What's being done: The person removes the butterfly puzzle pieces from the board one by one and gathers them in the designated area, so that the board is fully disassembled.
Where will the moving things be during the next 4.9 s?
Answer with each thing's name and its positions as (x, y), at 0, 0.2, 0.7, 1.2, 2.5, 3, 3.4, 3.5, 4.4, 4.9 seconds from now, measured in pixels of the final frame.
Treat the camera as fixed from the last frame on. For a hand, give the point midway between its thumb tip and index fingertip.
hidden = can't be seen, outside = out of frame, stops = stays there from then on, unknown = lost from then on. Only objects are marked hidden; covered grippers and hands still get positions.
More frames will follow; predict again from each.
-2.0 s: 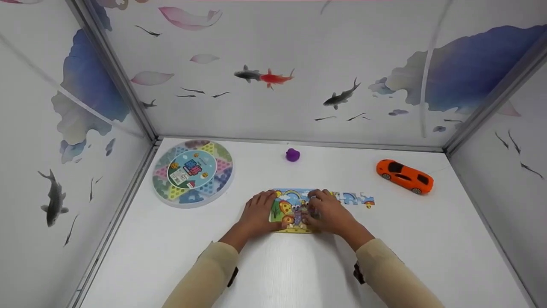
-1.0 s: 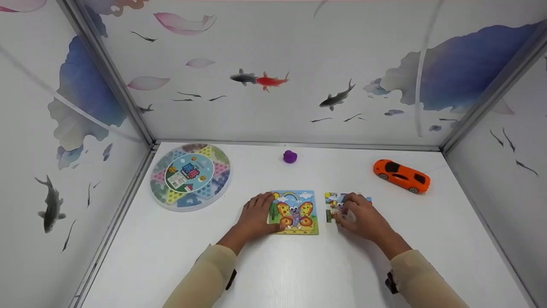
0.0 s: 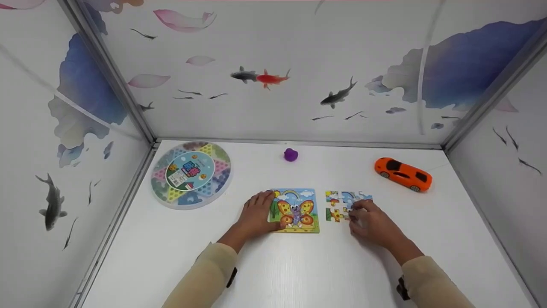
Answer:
right hand: (351, 221) (350, 221) (350, 220) (348, 219) (306, 209) (307, 212) (306, 211) (306, 210) (304, 211) (308, 208)

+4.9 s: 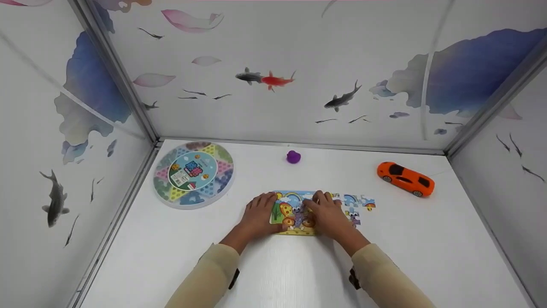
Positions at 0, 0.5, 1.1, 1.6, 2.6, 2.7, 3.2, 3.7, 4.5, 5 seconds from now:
puzzle piece with yellow wing: (309, 210) (326, 209) (355, 215) (371, 220) stops
right hand: (310, 211) (326, 210) (356, 216) (370, 223) (370, 222) (371, 222) (349, 214) (301, 219) (283, 225) (282, 223)

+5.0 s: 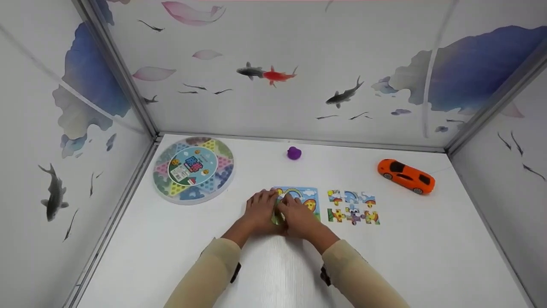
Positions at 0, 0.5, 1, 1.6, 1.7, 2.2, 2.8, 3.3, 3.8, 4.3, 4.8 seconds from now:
green corner puzzle piece: (278, 221) (278, 220) (278, 219) (280, 218) (284, 219) (318, 221) (336, 231) (336, 235) (336, 235) hidden hidden
right hand: (283, 219) (281, 217) (281, 222) (290, 219) (294, 219) (319, 227) (337, 238) (339, 242) (338, 241) (321, 230) (298, 220)

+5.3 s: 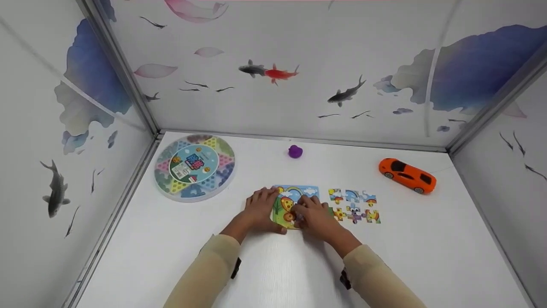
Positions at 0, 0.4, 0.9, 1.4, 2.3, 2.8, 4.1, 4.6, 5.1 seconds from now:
puzzle piece with butterfly tail: (295, 222) (293, 221) (293, 220) (294, 219) (308, 213) (338, 224) (355, 234) stops
right hand: (296, 218) (297, 217) (296, 216) (296, 216) (311, 213) (341, 226) (354, 237) (336, 227) (311, 218)

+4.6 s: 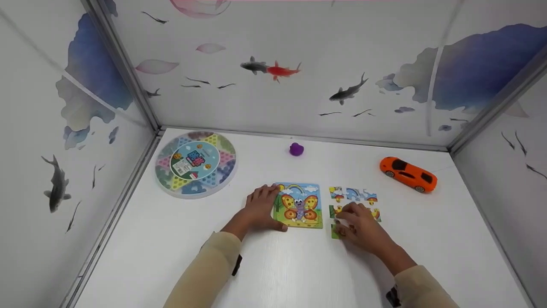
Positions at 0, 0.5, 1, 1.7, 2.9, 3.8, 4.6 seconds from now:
corner puzzle piece with orange wing: (315, 221) (315, 221) (311, 220) (311, 219) (328, 215) (376, 232) (376, 232)
right hand: (337, 225) (312, 216) (309, 214) (308, 216) (326, 215) (374, 232) (373, 237)

